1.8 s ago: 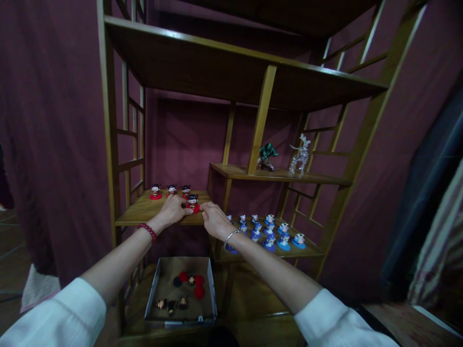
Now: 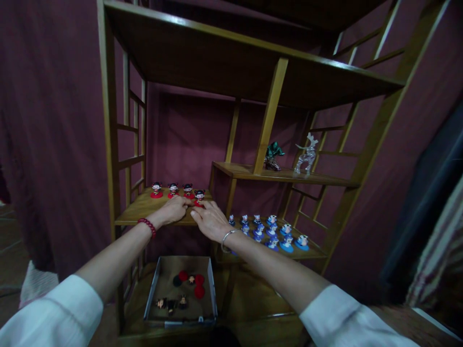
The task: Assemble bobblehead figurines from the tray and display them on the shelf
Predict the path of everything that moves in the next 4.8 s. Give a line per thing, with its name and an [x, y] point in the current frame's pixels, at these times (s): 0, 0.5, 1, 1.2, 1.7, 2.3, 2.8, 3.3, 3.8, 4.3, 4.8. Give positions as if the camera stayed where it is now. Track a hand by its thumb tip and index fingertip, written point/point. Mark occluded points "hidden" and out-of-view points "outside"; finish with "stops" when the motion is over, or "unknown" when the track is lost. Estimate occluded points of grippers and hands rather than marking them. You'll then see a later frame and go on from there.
left hand: [187, 208]/[196, 206] [188, 209]/[196, 207] [187, 207]/[193, 209] [187, 207]/[192, 210] [188, 207]/[191, 209] [188, 206]/[191, 208] [153, 194]/[154, 191] [162, 195]/[153, 189] [161, 195]/[152, 189] [160, 195]/[152, 190] [159, 200]/[159, 199]
right hand: [193, 212]/[192, 210] [191, 210]/[195, 208] [189, 205]/[196, 206] [189, 205]/[196, 205] [190, 201]/[197, 204] [191, 201]/[197, 202] [192, 201]/[197, 203] [192, 202]/[197, 202] [192, 202]/[197, 202] [192, 203]/[197, 202] [195, 202]/[192, 199]

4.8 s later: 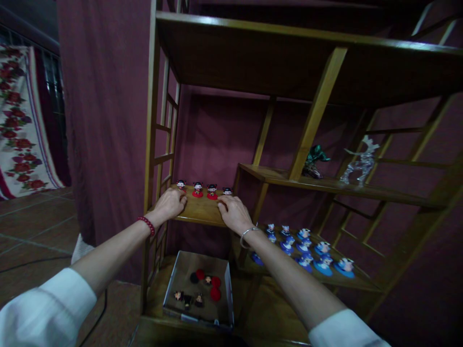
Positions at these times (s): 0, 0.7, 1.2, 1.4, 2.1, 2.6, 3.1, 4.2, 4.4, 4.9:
left hand: [185, 198]/[185, 197] [182, 199]/[184, 198] [182, 200]/[185, 195] [182, 199]/[184, 195] [183, 199]/[185, 194] [182, 199]/[185, 197] [180, 198]/[183, 197] [204, 202]/[210, 200] stops
right hand: [221, 204]/[217, 200] [194, 200]/[192, 200] [190, 199]/[192, 198] [188, 199]/[192, 198] [189, 198]/[191, 195] [193, 198]/[191, 198] [199, 201]/[195, 198] [221, 210]/[212, 205] stops

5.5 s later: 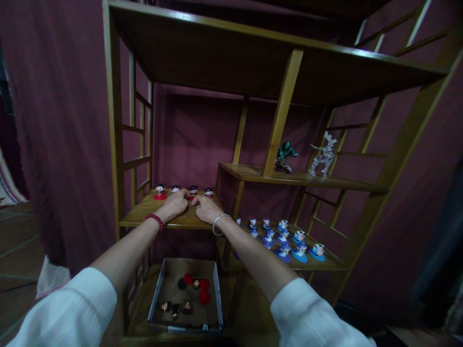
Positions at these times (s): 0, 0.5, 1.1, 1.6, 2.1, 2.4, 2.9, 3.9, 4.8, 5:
right hand: [200, 209]/[191, 206] [200, 209]/[191, 207] [206, 206]/[198, 201] [211, 203]/[207, 197] [204, 216]/[198, 202] [199, 222]/[191, 215] [199, 220]/[192, 214] [206, 213]/[197, 211] [201, 209]/[193, 208] [201, 209]/[193, 209]

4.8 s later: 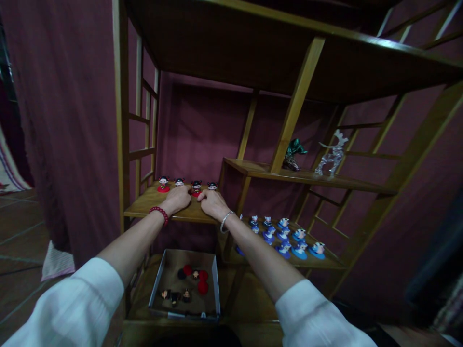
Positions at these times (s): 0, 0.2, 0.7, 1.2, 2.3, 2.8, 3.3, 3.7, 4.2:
left hand: [186, 196]/[194, 193] [186, 196]/[194, 193] [186, 197]/[194, 193] [185, 194]/[193, 190] [194, 248]/[205, 233] [201, 253]/[206, 237] [201, 249]/[206, 230] stops
right hand: [205, 203]/[197, 202] [205, 203]/[197, 202] [204, 203]/[197, 201] [207, 201]/[200, 199] [207, 237]/[193, 231] [205, 253]/[190, 236] [203, 251]/[189, 234] [200, 252]/[188, 237] [200, 231]/[189, 218]

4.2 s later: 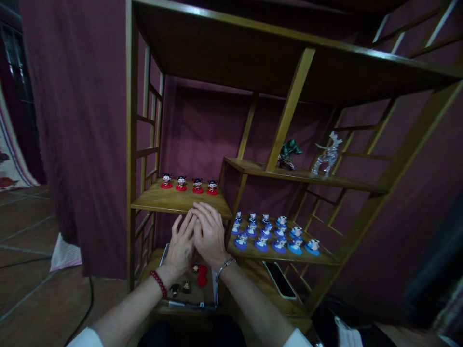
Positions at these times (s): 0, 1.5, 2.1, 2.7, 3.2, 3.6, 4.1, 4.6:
left hand: [199, 239]/[205, 221] [192, 242]/[200, 239] [192, 242]/[201, 240] [192, 242]/[200, 242] [197, 242]/[205, 224] [196, 266]/[202, 247] [181, 298]/[189, 290] [180, 304]/[183, 305]
right hand: [200, 222]/[190, 210] [191, 193]/[192, 195] [191, 193]/[192, 196] [196, 194]/[194, 196] [199, 222]/[191, 210] [199, 256]/[188, 243] [201, 281]/[193, 276] [202, 289]/[195, 288]

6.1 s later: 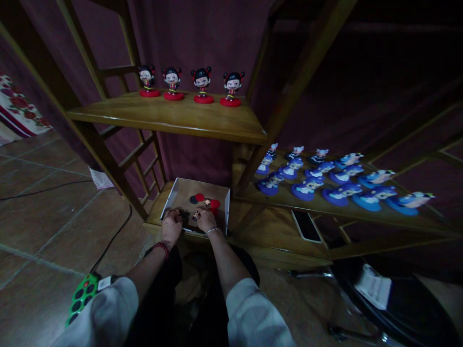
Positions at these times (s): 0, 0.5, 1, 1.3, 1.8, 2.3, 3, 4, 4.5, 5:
left hand: [177, 220]/[181, 214] [171, 219]/[177, 214] [188, 218]/[188, 212] [185, 217]/[187, 212] [188, 218]/[192, 211] [191, 222]/[199, 215] [193, 213]/[198, 211] [195, 206]/[199, 197] [195, 208]/[196, 201] [199, 208]/[196, 202]

